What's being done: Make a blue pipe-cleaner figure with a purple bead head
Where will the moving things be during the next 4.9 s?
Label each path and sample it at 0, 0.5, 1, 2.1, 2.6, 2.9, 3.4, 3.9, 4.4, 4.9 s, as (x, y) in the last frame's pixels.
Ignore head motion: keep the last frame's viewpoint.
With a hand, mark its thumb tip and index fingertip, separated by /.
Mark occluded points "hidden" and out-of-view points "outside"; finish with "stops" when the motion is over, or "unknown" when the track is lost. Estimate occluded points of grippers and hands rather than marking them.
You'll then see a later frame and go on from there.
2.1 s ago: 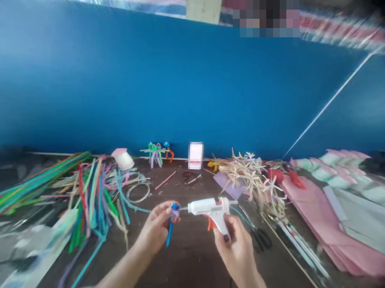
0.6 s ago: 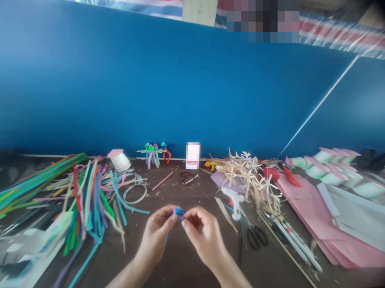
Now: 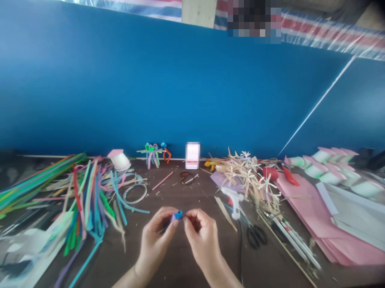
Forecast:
blue pipe-cleaner figure with purple head: (175, 219) (175, 224) (177, 225) (184, 226) (185, 222) (189, 221) (188, 220) (187, 220) (182, 220) (178, 219)
left hand: (178, 221)/(178, 216) (180, 229)/(180, 221) (180, 230)/(181, 224) (192, 230)/(194, 212) (188, 221)/(190, 219) (188, 225)/(189, 225) (189, 224)/(189, 225) (188, 222)/(187, 222) (186, 221)/(186, 209) (181, 220)/(170, 200)
right hand: (186, 218)/(182, 221) (185, 225)/(179, 221) (186, 229)/(181, 230) (194, 211)/(194, 219) (194, 215)/(195, 206) (192, 219)/(190, 211) (193, 219)/(190, 208) (193, 213)/(189, 209) (184, 218)/(185, 217) (197, 208)/(198, 202)

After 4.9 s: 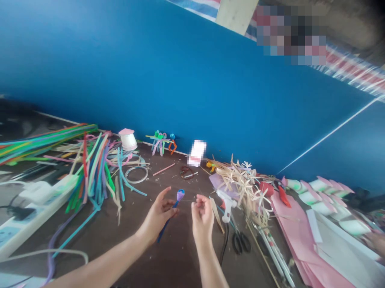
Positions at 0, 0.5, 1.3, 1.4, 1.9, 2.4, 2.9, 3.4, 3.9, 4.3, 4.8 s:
blue pipe-cleaner figure with purple head: (174, 207) (175, 210) (176, 208) (176, 205) (180, 199) stops
left hand: (178, 208)/(170, 188) (179, 204)/(177, 201) (178, 202)/(178, 197) (177, 200)/(178, 194) (181, 196)/(181, 197) (182, 195)/(180, 197) (181, 195)/(180, 197) (182, 195)/(180, 196) (184, 196)/(183, 197) stops
right hand: (195, 202)/(196, 197) (186, 207)/(181, 207) (194, 202)/(193, 197) (189, 205)/(186, 206) (180, 207)/(179, 212) (178, 207)/(180, 212) stops

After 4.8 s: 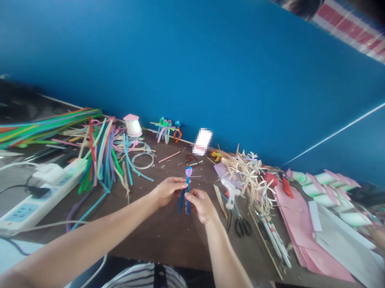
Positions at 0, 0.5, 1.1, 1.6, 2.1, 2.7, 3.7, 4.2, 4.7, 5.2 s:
blue pipe-cleaner figure with purple head: (187, 186) (187, 186) (190, 186) (188, 185) (187, 186) (186, 188) (180, 202) (177, 207) (175, 211) (174, 201)
left hand: (190, 185)/(190, 183) (190, 185)/(190, 184) (191, 186)/(193, 188) (188, 186)/(187, 186) (188, 191)/(188, 189) (186, 191)/(185, 190) (186, 198)/(187, 190) (174, 203)/(177, 204) (170, 207)/(173, 209) (170, 200)/(168, 203)
right hand: (185, 193)/(188, 199) (185, 194)/(189, 199) (189, 187)/(187, 190) (190, 184)/(189, 189) (189, 186)/(188, 191) (188, 188)/(188, 191) (182, 197)/(185, 204) (181, 205)/(180, 206) (179, 203)/(180, 205) (182, 195)/(180, 190)

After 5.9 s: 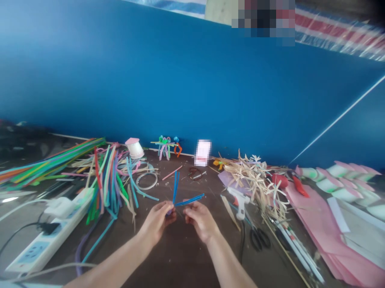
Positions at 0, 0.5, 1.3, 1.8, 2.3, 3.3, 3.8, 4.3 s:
blue pipe-cleaner figure with purple head: (177, 202) (183, 214) (184, 216) (185, 229) (184, 229) (186, 232) (185, 221) (183, 226)
left hand: (175, 204)/(172, 206) (182, 218)/(178, 220) (182, 219)/(178, 221) (178, 232)/(178, 229) (179, 232)/(179, 230) (181, 232)/(183, 231) (195, 205)/(200, 200) (199, 203)/(195, 209)
right hand: (187, 210)/(186, 203) (198, 198)/(196, 198) (200, 198)/(196, 196) (197, 201)/(192, 197) (191, 208)/(185, 205) (199, 203)/(198, 202) (196, 204)/(194, 203) (204, 203)/(196, 199)

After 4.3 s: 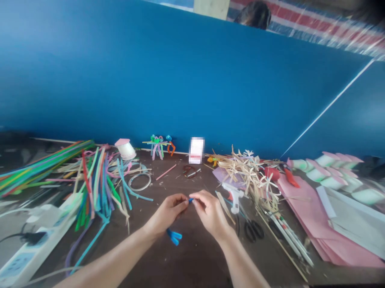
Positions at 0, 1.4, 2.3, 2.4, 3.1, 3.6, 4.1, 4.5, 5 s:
blue pipe-cleaner figure with purple head: (176, 225) (175, 227) (170, 229) (170, 229) (168, 233) (168, 233) (171, 230) (174, 230) (178, 211)
left hand: (192, 201)/(188, 207) (192, 205)/(190, 213) (191, 210)/(188, 219) (192, 208)/(188, 218) (191, 209)/(190, 217) (192, 206)/(189, 214) (191, 203)/(188, 214) (192, 203)/(189, 212) (185, 192)/(186, 193)
right hand: (196, 200)/(189, 197) (196, 204)/(193, 208) (192, 211)/(195, 211) (191, 209)/(194, 209) (193, 207)/(191, 209) (191, 203)/(191, 207) (190, 201)/(189, 205) (191, 199)/(192, 205) (183, 217)/(183, 210)

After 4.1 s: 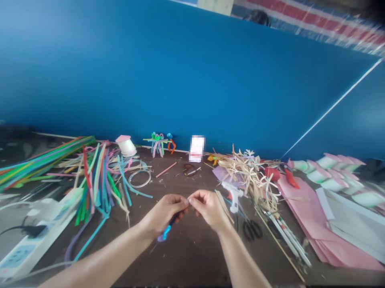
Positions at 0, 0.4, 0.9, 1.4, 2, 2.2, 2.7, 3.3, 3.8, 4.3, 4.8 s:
blue pipe-cleaner figure with purple head: (170, 226) (173, 226) (178, 209) (183, 211) (183, 209) (182, 210) (178, 218) (179, 218) (179, 222) (179, 221) (178, 217)
left hand: (190, 201)/(187, 211) (191, 201)/(189, 209) (185, 190)/(186, 191) (190, 197)/(195, 195) (191, 200)/(193, 199) (192, 199)/(191, 202) (192, 199)/(188, 204) (192, 200)/(189, 205) (195, 203)/(192, 210) (195, 201)/(193, 209) (188, 192)/(184, 198)
right hand: (190, 198)/(189, 202) (191, 197)/(191, 203) (182, 215)/(183, 208) (189, 196)/(192, 198) (197, 196)/(195, 184) (196, 195)/(192, 192) (198, 197)/(191, 194) (196, 197)/(193, 198) (196, 200)/(193, 203) (195, 196)/(194, 202) (192, 209)/(193, 207)

